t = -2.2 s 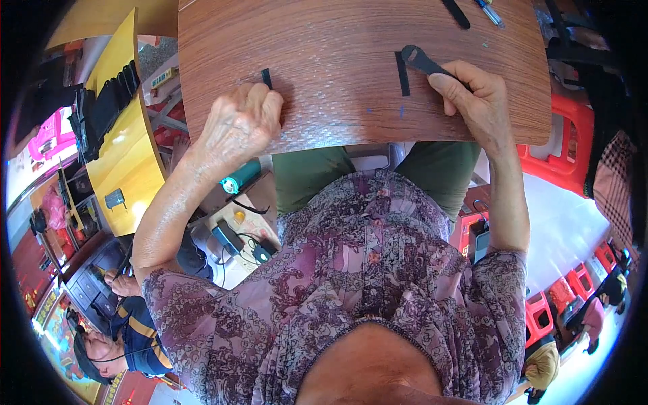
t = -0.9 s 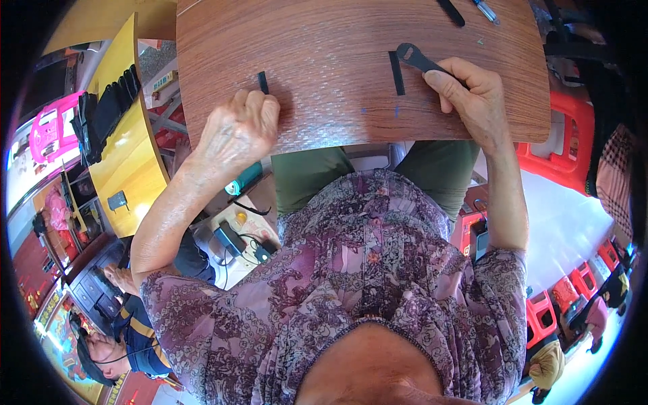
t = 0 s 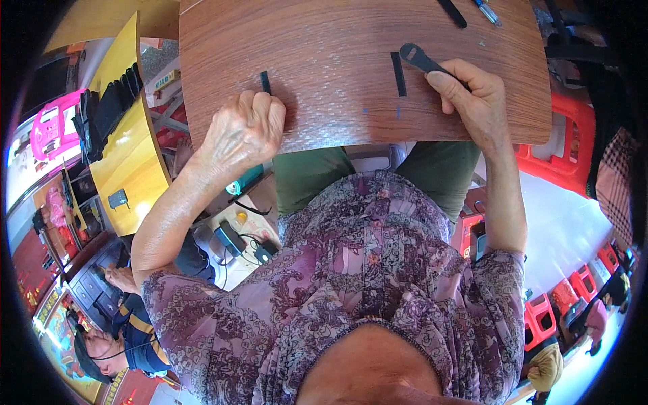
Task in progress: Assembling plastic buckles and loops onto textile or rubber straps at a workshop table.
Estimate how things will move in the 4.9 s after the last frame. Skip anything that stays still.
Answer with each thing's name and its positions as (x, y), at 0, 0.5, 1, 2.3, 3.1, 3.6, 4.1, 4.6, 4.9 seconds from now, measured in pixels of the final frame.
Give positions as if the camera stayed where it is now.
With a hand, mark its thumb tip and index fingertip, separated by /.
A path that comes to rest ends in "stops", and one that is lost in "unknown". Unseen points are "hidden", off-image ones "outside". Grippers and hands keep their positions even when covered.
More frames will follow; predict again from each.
short black tape strip: (266, 84) (268, 89) (265, 88) (265, 90) (266, 83) (256, 70) (229, 22) (255, 31) (262, 36)
long black hook-and-loop strap with slotted head: (435, 68) (436, 71) (436, 69) (477, 67) stops
left hand: (264, 120)/(265, 112) (258, 106)/(259, 102) (253, 97)/(249, 100) (260, 105)/(257, 100) (257, 84)/(254, 85) (243, 63)/(246, 67) (220, 33)/(218, 32) (253, 57)/(251, 47) (264, 70)/(265, 56)
right hand: (434, 77)/(432, 83) (434, 79)/(432, 84) (437, 79)/(435, 85) (407, 75)/(410, 61) (296, 78)/(296, 71) (295, 69)/(295, 56) (289, 37)/(291, 45) (311, 11)/(309, 18) (307, 13)/(308, 19)

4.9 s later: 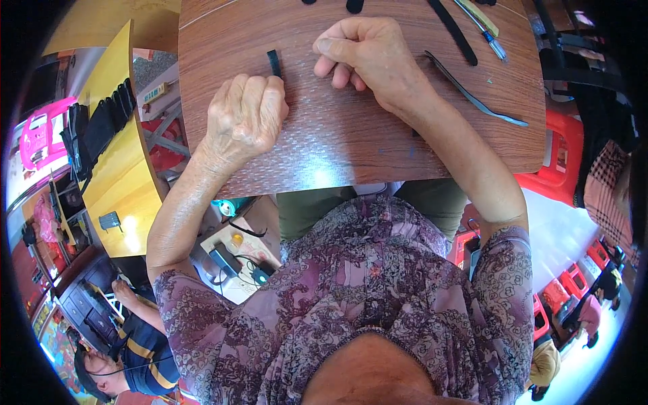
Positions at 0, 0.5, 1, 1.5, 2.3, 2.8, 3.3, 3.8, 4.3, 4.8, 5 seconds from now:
short black tape strip: (415, 132) (415, 132) (415, 132) (415, 132) (415, 132) (415, 132) (393, 107) (389, 108) (403, 133) (393, 59) (389, 53)
left hand: (272, 96)/(275, 83) (275, 93)/(279, 82) (274, 103)/(278, 83) (277, 106)/(283, 82) (281, 127)/(294, 93) (357, 101)/(363, 86) (384, 84)/(374, 74) (378, 87)/(370, 81) (388, 158)/(389, 158) (366, 40)/(358, 36) (370, 33)/(361, 28)
right hand: (316, 43)/(316, 49) (312, 41)/(312, 47) (300, 42)/(305, 41) (286, 42)/(301, 37) (287, 34)/(289, 29) (395, 10)/(402, 31) (422, 76)/(421, 79) (418, 79)/(422, 82) (419, 83)/(421, 82) (419, 72)/(414, 77) (396, 71)/(395, 81)

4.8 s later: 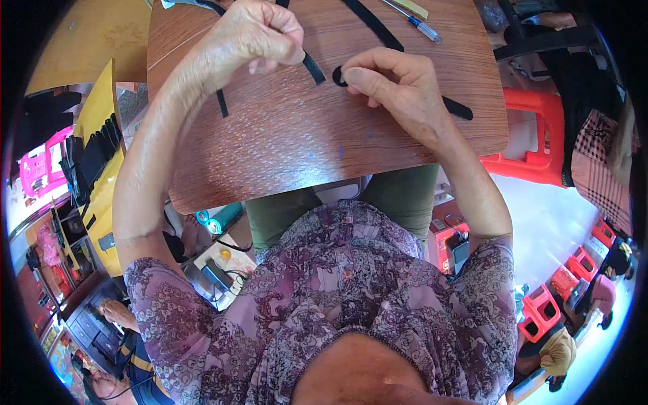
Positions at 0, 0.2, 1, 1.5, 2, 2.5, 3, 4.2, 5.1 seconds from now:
long black hook-and-loop strap with slotted head: (407, 90) (403, 91) (403, 91) (403, 91) (403, 91) (403, 91) (403, 91) (383, 103) (288, 111)
left hand: (297, 54)/(288, 52) (303, 47)/(294, 44) (309, 53)/(301, 50) (309, 50)/(302, 47) (309, 50)/(303, 48) (306, 49)/(301, 47) (299, 45)/(290, 34) (350, 138)/(365, 113) (231, 116)/(240, 109)
right hand: (351, 74)/(352, 80) (330, 77)/(335, 87) (334, 93)/(327, 74) (338, 97)/(325, 75) (336, 100)/(330, 90) (337, 100)/(318, 81) (336, 104)/(318, 82) (402, 102)/(411, 98) (318, 106)/(314, 95)

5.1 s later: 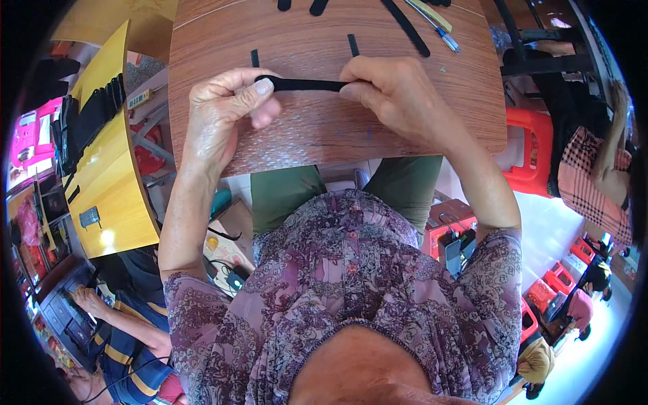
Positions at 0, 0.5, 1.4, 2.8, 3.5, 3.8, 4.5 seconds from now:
long black hook-and-loop strap with slotted head: (332, 86) (323, 88) (318, 52) (267, 56) stops
left hand: (267, 84)/(275, 80) (263, 90)/(261, 71) (246, 64)/(248, 64) (252, 55)/(254, 51) (240, 54)/(251, 55) (240, 51)/(249, 55) (249, 58)/(251, 48)
right hand: (353, 90)/(350, 80) (337, 102)/(338, 82) (338, 48)/(344, 49) (273, 54)/(284, 55) (272, 51)/(286, 54) (273, 50)/(286, 56) (270, 54)/(281, 58)

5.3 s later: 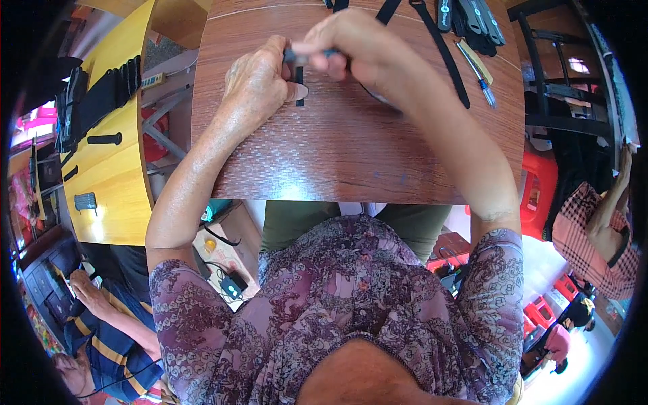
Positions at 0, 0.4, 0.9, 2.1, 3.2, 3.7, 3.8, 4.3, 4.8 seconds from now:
long black hook-and-loop strap with slotted head: (332, 53) (334, 57) (301, 66) (301, 68) (301, 69) (300, 70) (301, 70) (300, 67) (354, 65)
left hand: (296, 90)/(288, 59) (277, 74)/(284, 65) (285, 60)/(288, 61) (290, 65)/(286, 66) (289, 66)/(286, 67) (281, 61)/(282, 65) (282, 60)/(282, 65) (294, 72)/(283, 63) (295, 73)/(279, 63)
right hand: (299, 51)/(306, 59) (304, 53)/(313, 60) (306, 60)/(311, 64) (319, 58)/(319, 69) (315, 63)/(318, 69) (315, 65)/(318, 67) (315, 66)/(318, 66) (317, 62)/(320, 68) (327, 64)/(341, 56)

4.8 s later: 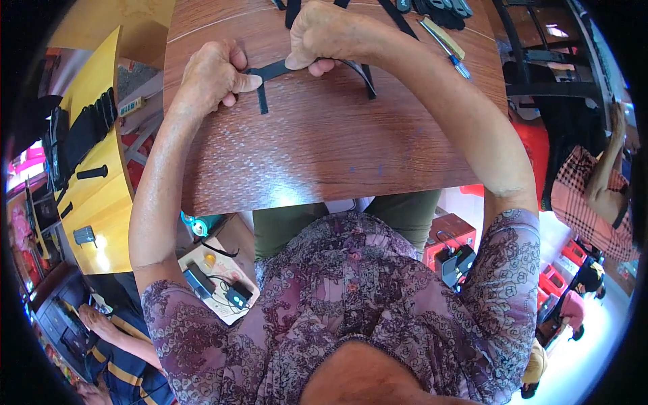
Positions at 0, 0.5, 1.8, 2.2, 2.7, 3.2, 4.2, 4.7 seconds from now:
left hand: (256, 80)/(239, 73) (251, 80)/(236, 73) (248, 82)/(232, 75) (249, 82)/(233, 75) (247, 83)/(230, 75) (243, 80)/(230, 74) (264, 73)/(227, 72) (260, 70)/(226, 71)
right hand: (287, 65)/(300, 55) (318, 71)/(337, 76) (379, 54)/(377, 57) (382, 55)/(378, 58) (375, 53)/(377, 55) (374, 51)/(391, 52) (307, 126)/(322, 67) (384, 81)/(392, 54)

